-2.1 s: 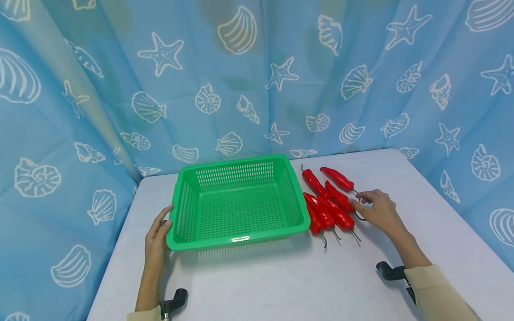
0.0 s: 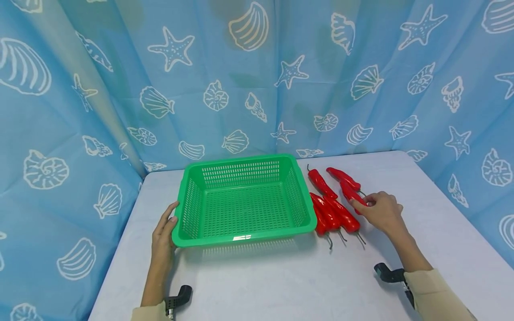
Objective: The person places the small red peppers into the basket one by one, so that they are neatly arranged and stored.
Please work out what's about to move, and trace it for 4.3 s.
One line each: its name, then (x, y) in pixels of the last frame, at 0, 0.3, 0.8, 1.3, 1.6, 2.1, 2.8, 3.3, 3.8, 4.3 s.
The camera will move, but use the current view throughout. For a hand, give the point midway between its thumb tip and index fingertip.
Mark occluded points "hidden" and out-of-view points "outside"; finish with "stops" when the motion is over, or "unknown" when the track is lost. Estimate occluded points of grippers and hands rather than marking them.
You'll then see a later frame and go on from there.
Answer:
small red pepper: (352, 194) (351, 190) (340, 186) (328, 183) (320, 180) (301, 182) (280, 185) (270, 187) (260, 190) (247, 194)
right hand: (358, 203) (358, 199) (348, 195) (337, 194) (330, 192) (310, 191) (289, 193) (278, 195) (268, 197) (255, 201)

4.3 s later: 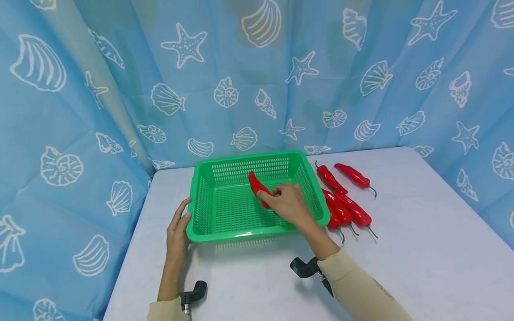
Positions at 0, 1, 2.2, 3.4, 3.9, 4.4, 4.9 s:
small red pepper: (259, 190) (234, 193) (221, 200) (219, 210) stops
right hand: (268, 196) (242, 200) (230, 205) (228, 215) (232, 213) (243, 205) (253, 203)

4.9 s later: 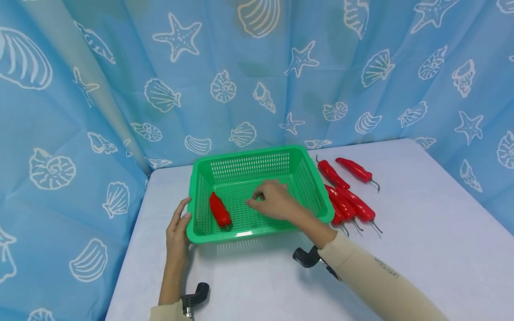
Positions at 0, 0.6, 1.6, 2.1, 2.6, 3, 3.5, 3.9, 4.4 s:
right hand: (254, 201) (277, 196) (310, 188) (330, 189) (348, 193) (356, 197) (358, 199) (359, 203) (359, 204)

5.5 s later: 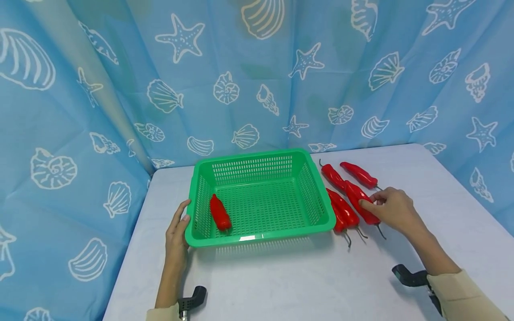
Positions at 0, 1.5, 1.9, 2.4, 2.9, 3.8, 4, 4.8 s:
small red pepper: (361, 202) (332, 191) (322, 189) (307, 188) (292, 189) (271, 191) (268, 192) (251, 195)
right hand: (366, 204) (338, 190) (329, 189) (314, 187) (299, 187) (278, 190) (276, 192) (260, 195)

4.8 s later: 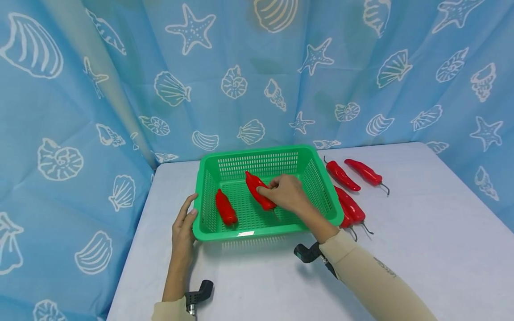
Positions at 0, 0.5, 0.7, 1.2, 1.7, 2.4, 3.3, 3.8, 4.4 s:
small red pepper: (259, 191) (255, 192) (253, 194) (246, 195) (242, 198) (242, 204) stops
right hand: (266, 191) (261, 194) (261, 195) (254, 197) (253, 196) (252, 200) (252, 201) (263, 196) (276, 192)

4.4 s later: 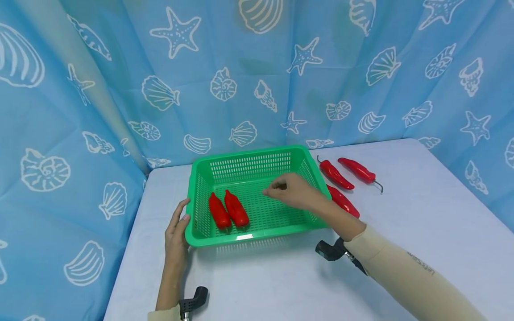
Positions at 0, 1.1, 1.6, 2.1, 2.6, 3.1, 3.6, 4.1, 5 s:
right hand: (269, 194) (313, 188) (326, 187) (336, 188) (342, 191) (345, 195) (344, 199) stops

